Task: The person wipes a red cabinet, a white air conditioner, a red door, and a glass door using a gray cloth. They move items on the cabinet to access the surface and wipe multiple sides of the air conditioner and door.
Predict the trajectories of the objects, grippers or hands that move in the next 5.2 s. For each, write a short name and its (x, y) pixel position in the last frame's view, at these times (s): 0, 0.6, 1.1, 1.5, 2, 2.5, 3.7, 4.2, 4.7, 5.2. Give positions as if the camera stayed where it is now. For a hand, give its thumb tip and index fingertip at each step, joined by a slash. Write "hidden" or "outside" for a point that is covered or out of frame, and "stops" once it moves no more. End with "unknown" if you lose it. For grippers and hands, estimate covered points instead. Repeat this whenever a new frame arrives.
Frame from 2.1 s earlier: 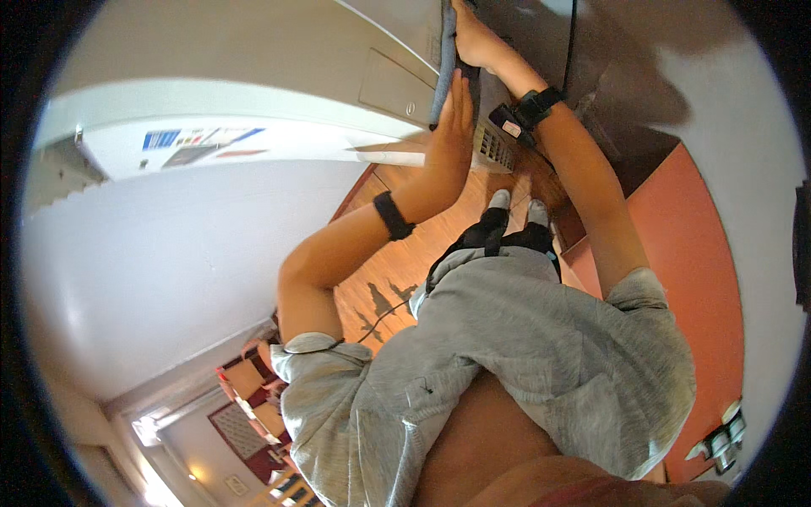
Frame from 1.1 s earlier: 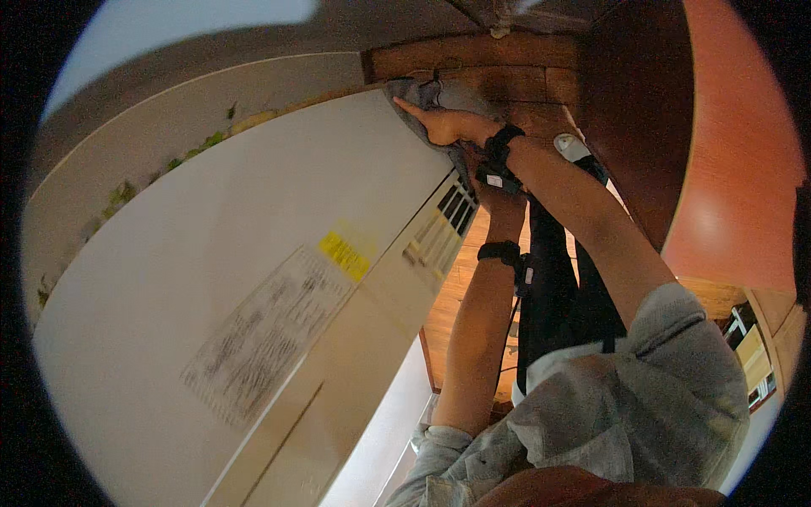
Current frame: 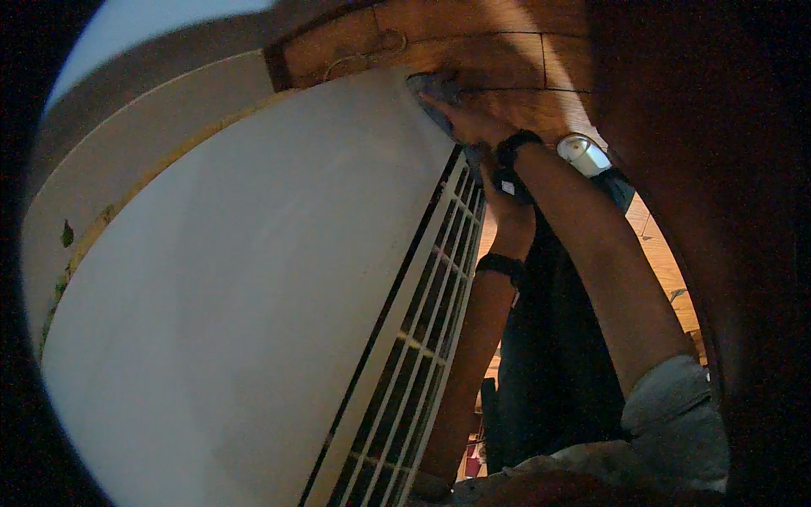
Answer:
gray cloth: (447, 112) (457, 85) (394, 101) (435, 221) outside hidden hidden hidden hidden hidden
left hand: (481, 165)/(503, 146) (505, 148)/(521, 134) (497, 183)/(515, 165) (512, 283)/(510, 250) (408, 503)/(379, 488) unknown
right hand: (454, 126)/(422, 90) (469, 105)/(443, 68) (412, 108)/(348, 71) (452, 266)/(398, 227) outside unknown

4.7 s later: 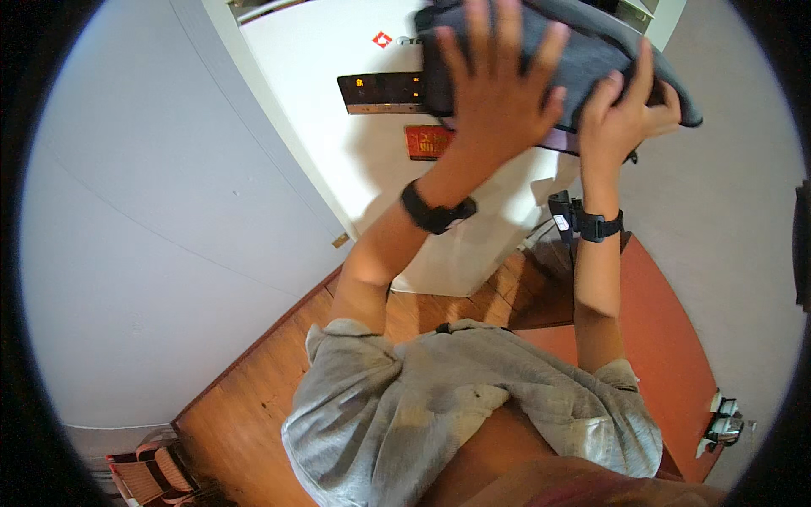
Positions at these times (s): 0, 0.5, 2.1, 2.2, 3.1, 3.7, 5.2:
gray cloth: (558, 70) (369, 96) (371, 149) (363, 150) (381, 187) (464, 209) (433, 236)
left hand: (563, 84)/(566, 21) (349, 97)/(309, 63) (363, 146)/(339, 120) (351, 149)/(325, 125) (370, 195)/(361, 161) (454, 222)/(470, 198) (395, 218)/(395, 231)
right hand: (603, 72)/(634, 39) (369, 118)/(356, 77) (381, 169)/(373, 138) (369, 173)/(357, 142) (407, 208)/(395, 182) (500, 233)/(496, 211) (490, 226)/(473, 236)

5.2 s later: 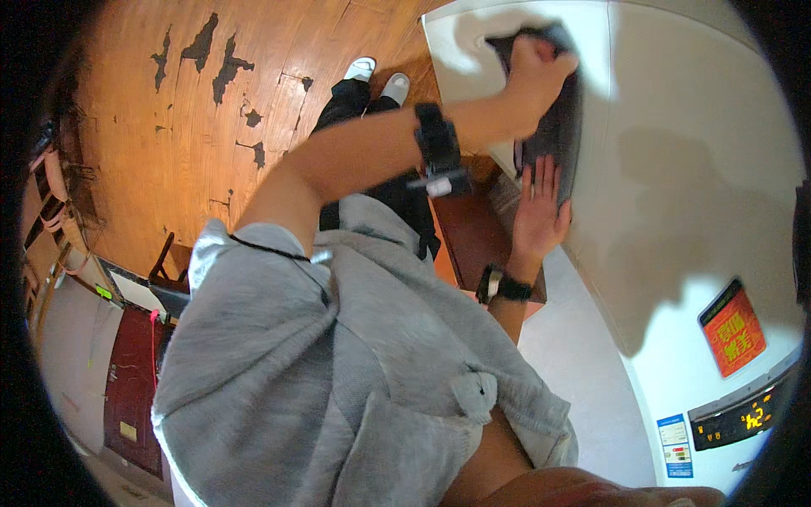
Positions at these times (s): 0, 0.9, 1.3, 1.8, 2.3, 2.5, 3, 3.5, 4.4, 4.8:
gray cloth: (551, 114) (511, 123) (491, 49) (483, 92) (472, 89) (471, 97) (460, 77) (438, 39) (432, 66) (439, 55)
left hand: (574, 59)/(547, 52) (523, 66)/(514, 69) outside (495, 55)/(489, 57) (479, 58)/(474, 61) (474, 64)/(469, 66) (458, 44)/(456, 49) (440, 16)/(444, 22) (401, 36)/(406, 38) (328, 99)/(333, 105)
right hand: (573, 202)/(553, 166) (525, 194)/(518, 173) (509, 101)/(499, 84) (501, 156)/(496, 144) (492, 149)/(483, 140) (491, 162)/(483, 154) (475, 128)/(469, 122) (464, 122)/(457, 119) (445, 48)/(444, 49) (457, 84)/(453, 82)

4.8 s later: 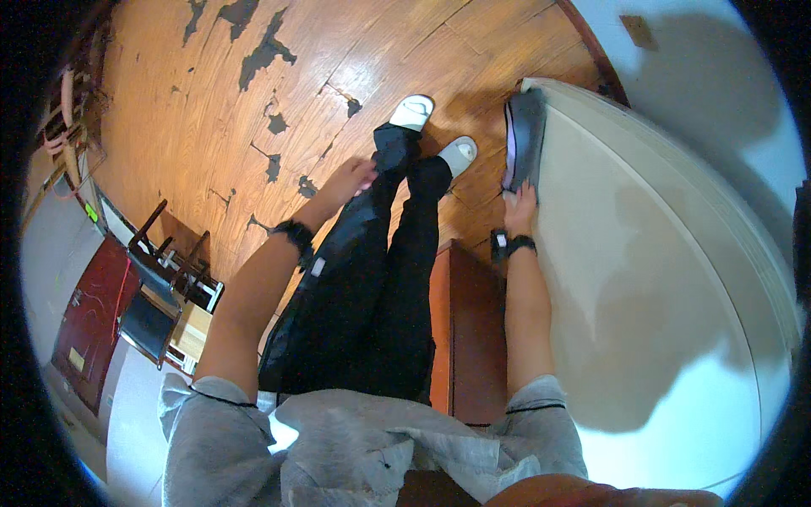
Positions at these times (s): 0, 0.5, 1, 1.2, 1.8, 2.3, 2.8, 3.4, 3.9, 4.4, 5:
gray cloth: (525, 139) (505, 303) (470, 227) (735, 413) hidden hidden hidden hidden hidden hidden hidden
left hand: (369, 163)/(373, 169) (313, 202)/(314, 194) (482, 305)/(620, 274) (434, 61)/(558, 3) unknown
right hand: (532, 189)/(526, 179) (520, 272)/(515, 277) (548, 467)/(503, 423) unknown

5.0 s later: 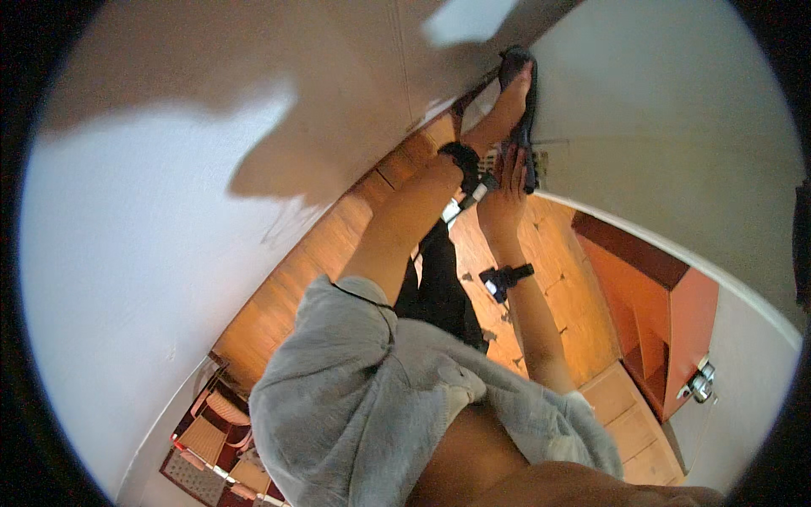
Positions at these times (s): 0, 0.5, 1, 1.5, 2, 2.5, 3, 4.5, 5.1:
gray cloth: (522, 114) (511, 135) (493, 139) (474, 153) (466, 216) (449, 299) hidden (445, 109) (428, 133)
left hand: (528, 73)/(531, 63) (508, 109)/(519, 105) (500, 125)/(498, 118) (480, 150)/(475, 149) (460, 238)/(458, 230) (344, 345)/(349, 315) unknown
right hand: (491, 183)/(504, 154) (484, 185)/(495, 167) (468, 178)/(478, 167) (462, 212)/(465, 210) (489, 220)/(470, 210) (602, 225)/(574, 188) unknown

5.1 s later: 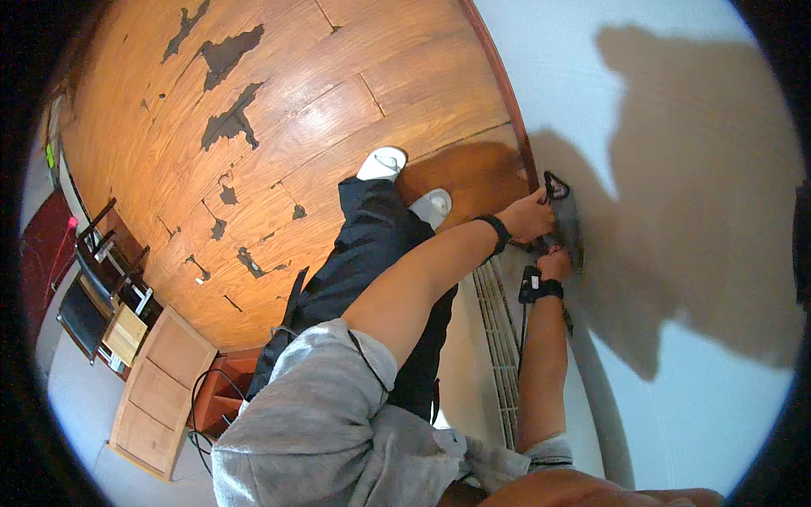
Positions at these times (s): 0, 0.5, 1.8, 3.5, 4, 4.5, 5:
gray cloth: (563, 226) (492, 166) outside hidden hidden hidden hidden
left hand: (536, 229)/(540, 227) (431, 194)/(452, 147) unknown
right hand: (545, 252)/(550, 254) (480, 189)/(488, 183) (259, 476)/(263, 455) unknown

